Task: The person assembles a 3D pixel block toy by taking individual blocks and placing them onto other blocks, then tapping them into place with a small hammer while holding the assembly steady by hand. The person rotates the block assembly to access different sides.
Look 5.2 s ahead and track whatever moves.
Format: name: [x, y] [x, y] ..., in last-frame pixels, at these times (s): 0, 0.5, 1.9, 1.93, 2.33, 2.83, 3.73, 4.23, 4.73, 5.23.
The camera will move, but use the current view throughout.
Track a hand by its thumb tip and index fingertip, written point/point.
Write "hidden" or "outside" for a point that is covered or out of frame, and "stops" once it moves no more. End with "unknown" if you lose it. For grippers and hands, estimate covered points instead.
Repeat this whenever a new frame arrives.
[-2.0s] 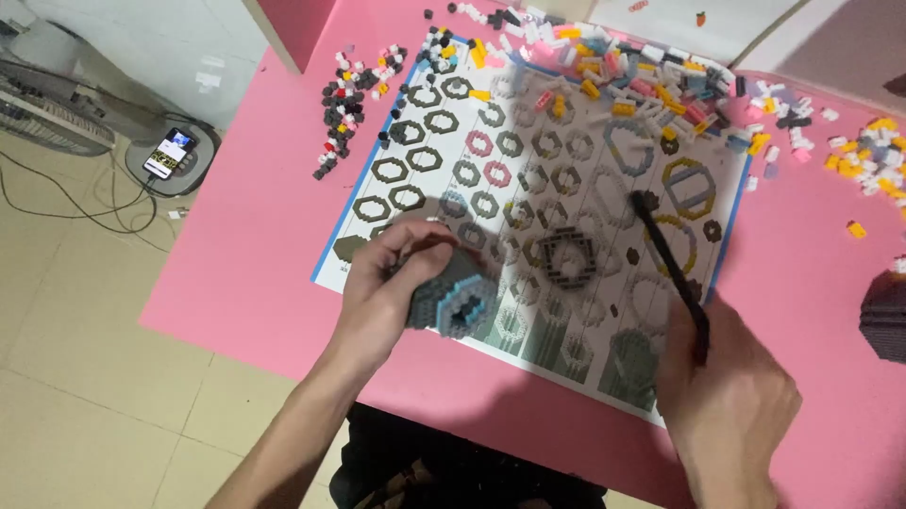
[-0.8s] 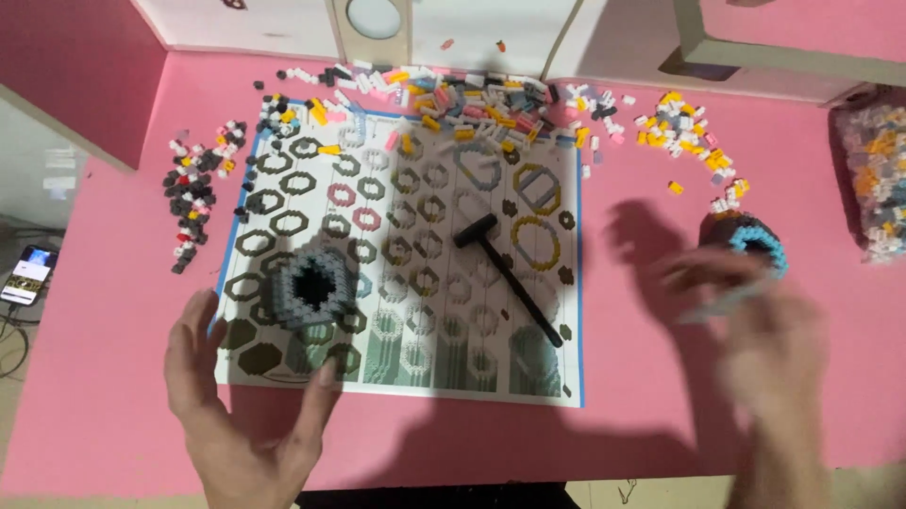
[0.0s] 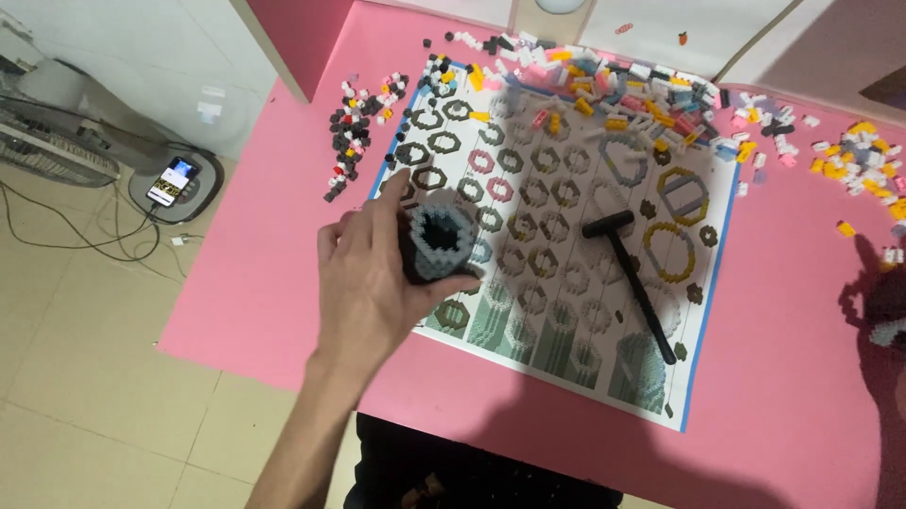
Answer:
gray hollow block assembly: [436, 238] [430, 254] [378, 245] stops
dark gray block assembly with blue layer: [859, 304] [777, 284] [547, 307] [547, 307] [546, 321] [545, 323] [535, 327] [537, 324] stops
gray block ring: [879, 342] [782, 336] [642, 367] [643, 367] [624, 363] [625, 347] [540, 341] stops
left hand: [483, 286]/[400, 179] [469, 303]/[373, 224] [543, 370]/[505, 300] [558, 364]/[504, 285] [553, 378]/[517, 254] [555, 369]/[533, 279] [539, 370]/[526, 286] [539, 362]/[526, 284] [550, 382]/[536, 298] [547, 366]/[531, 311]

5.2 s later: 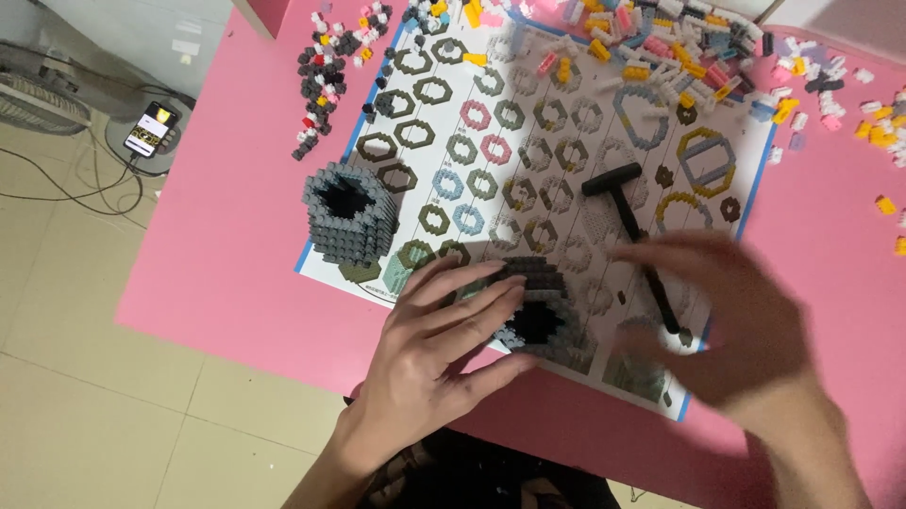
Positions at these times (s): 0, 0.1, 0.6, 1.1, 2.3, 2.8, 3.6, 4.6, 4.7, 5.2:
small black hammer: [634, 235] [634, 235] [670, 272] [678, 393] [636, 361] [637, 340] [667, 360] [583, 383] [576, 357] [618, 436]
left hand: [538, 356]/[523, 296] [536, 356]/[522, 295] [528, 358]/[521, 294] [531, 355]/[521, 292] [528, 352]/[518, 295] [530, 358]/[505, 272] [535, 365]/[474, 238] [534, 367]/[481, 250] stops
right hand: [627, 322]/[646, 250] [657, 300]/[698, 261] [728, 340]/[751, 353] [718, 440]/[707, 427] [698, 400]/[700, 419] [680, 397]/[685, 405] [670, 390]/[671, 402] [648, 422]/[658, 419] [655, 412]/[677, 438] [667, 443]/[647, 413]

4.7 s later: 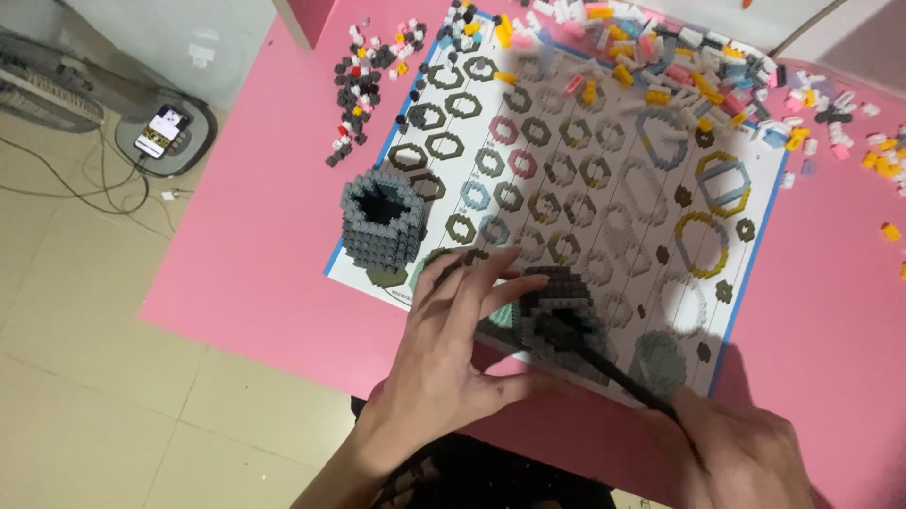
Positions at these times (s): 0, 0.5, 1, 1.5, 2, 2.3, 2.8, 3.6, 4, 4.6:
small black hammer: [609, 368] [636, 449] [630, 407] [640, 406] [705, 436] [644, 396] [628, 447] [638, 397] [655, 349] [652, 366]
left hand: [557, 376]/[514, 262] [553, 366]/[517, 263] [547, 363]/[540, 283] [555, 355]/[552, 298] [547, 356]/[552, 300] [547, 357]/[551, 301] [547, 353]/[551, 298] [552, 352]/[553, 300] [558, 352]/[549, 298] [563, 354]/[545, 296]
right hand: [670, 428]/[692, 454] [679, 460]/[658, 430] [710, 478]/[681, 483] [702, 484]/[686, 467] [698, 484]/[650, 450] [702, 487]/[685, 477] [692, 445]/[706, 477] [692, 435]/[699, 494] [707, 415]/[705, 440] [684, 447]/[719, 449]

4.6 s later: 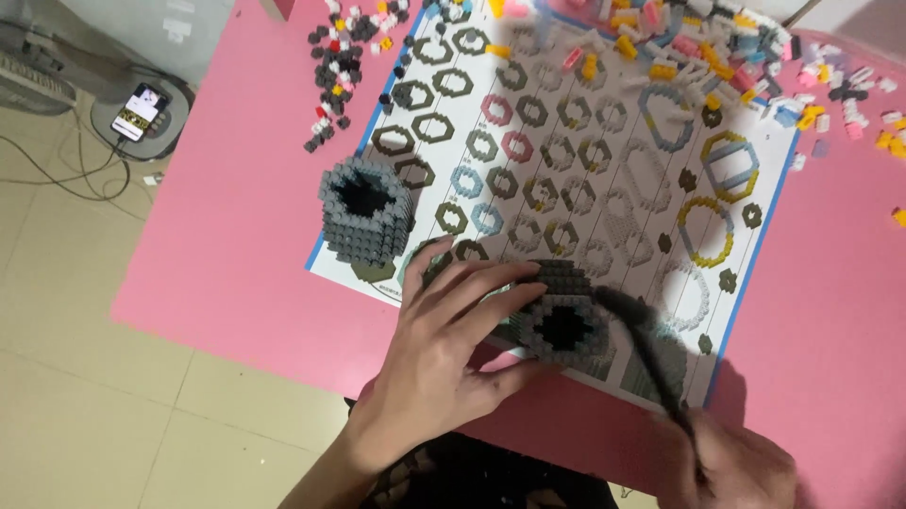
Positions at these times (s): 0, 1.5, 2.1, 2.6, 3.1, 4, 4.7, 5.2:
small black hammer: [651, 356] [836, 445] [714, 343] [646, 297] [683, 323] [611, 347] [618, 347] [704, 424]
dark gray block assembly with blue layer: [561, 311] [561, 309] [552, 298] [536, 279] [525, 276] [521, 284] [525, 273] [525, 292]
gray block ring: [562, 328] [564, 321] [555, 311] [529, 288] [513, 285] [510, 292] [515, 281] [516, 298]
left hand: [559, 352]/[539, 291] [549, 343]/[541, 287] [605, 383]/[525, 250] [565, 328]/[496, 234] [536, 323]/[495, 239] stops
right hand: [682, 439]/[720, 444] [696, 445]/[674, 414] [731, 411]/[706, 441] [704, 351]/[702, 368] [737, 374]/[711, 364] [685, 389]/[698, 381] [672, 399]/[665, 378] [653, 417]/[668, 387]

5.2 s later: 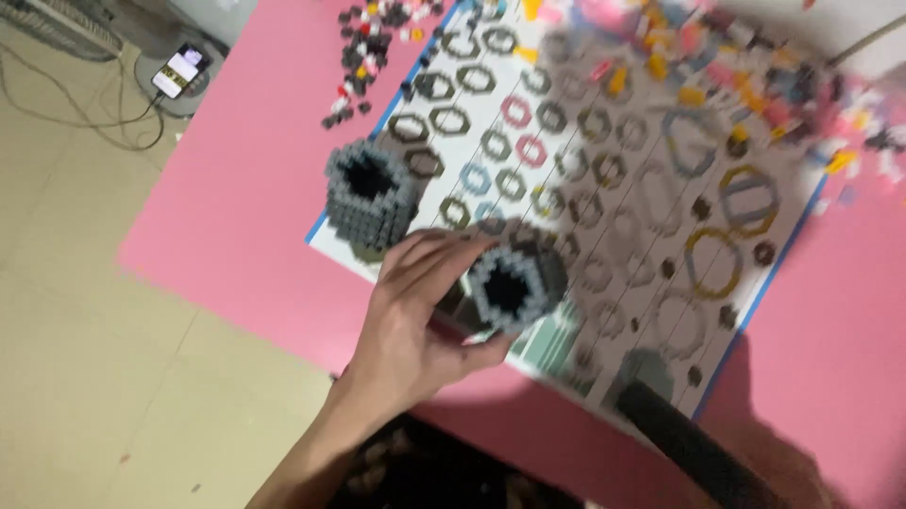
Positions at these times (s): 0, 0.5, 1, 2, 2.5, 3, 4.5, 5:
small black hammer: [687, 445] [699, 355] [729, 313] [655, 371] [741, 406] [597, 323] [640, 280] [640, 280]
dark gray block assembly with blue layer: [517, 284] [520, 288] [529, 364] [518, 269] [526, 263] [520, 267] [541, 435] [535, 423]
gray block ring: [507, 288] [505, 288] [496, 310] [507, 275] [517, 267] [511, 270] [487, 373] [484, 361]
left hand: [522, 316]/[494, 226] [517, 341]/[488, 237] [501, 384]/[512, 308] [531, 304]/[497, 223] [532, 305]/[496, 223] [532, 311]/[493, 227] [492, 447]/[522, 367] [478, 432]/[520, 329]
right hand: [636, 430]/[657, 404] [723, 411]/[724, 419] [763, 404]/[721, 448] [738, 399]/[744, 464] [658, 410]/[680, 417] [629, 393]/[648, 389] [513, 476]/[501, 374] [494, 453]/[486, 381]

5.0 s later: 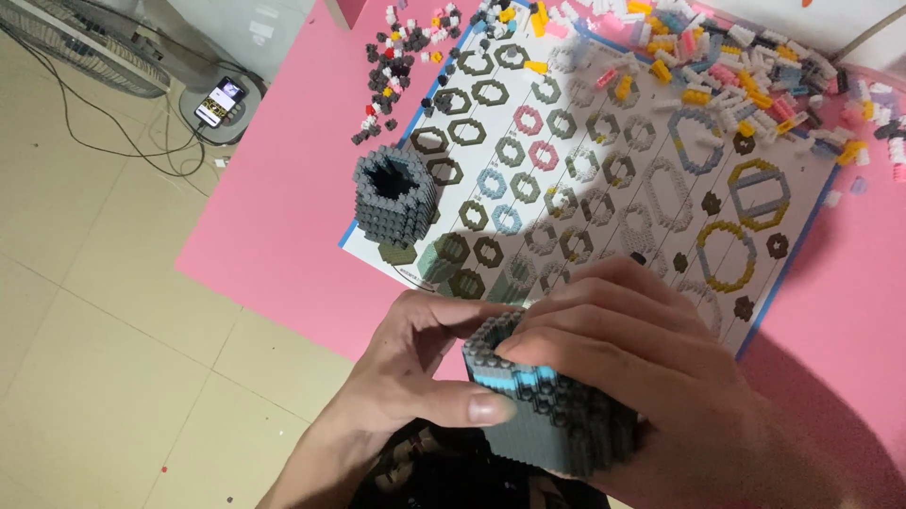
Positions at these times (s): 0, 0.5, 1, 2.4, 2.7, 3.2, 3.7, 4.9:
small black hammer: [637, 259] [637, 259] [637, 259] [597, 322] [599, 315] [595, 309] [569, 333] [739, 314]
dark gray block assembly with blue layer: [549, 399] [538, 435] [534, 440] [541, 263] stops
gray block ring: [503, 345] [504, 391] [513, 391] [530, 260] [532, 257] [531, 254] [529, 255] [532, 262]
left hand: [498, 408]/[535, 323] [464, 469]/[518, 357] [478, 456]/[569, 350] [534, 307]/[520, 209] stops
right hand: [512, 414]/[504, 357] [440, 488]/[471, 365] [484, 507]/[512, 372] [675, 367]/[661, 375] [655, 358]/[657, 361] [656, 370]/[650, 372] [636, 379]/[637, 402] [716, 399]/[711, 387]

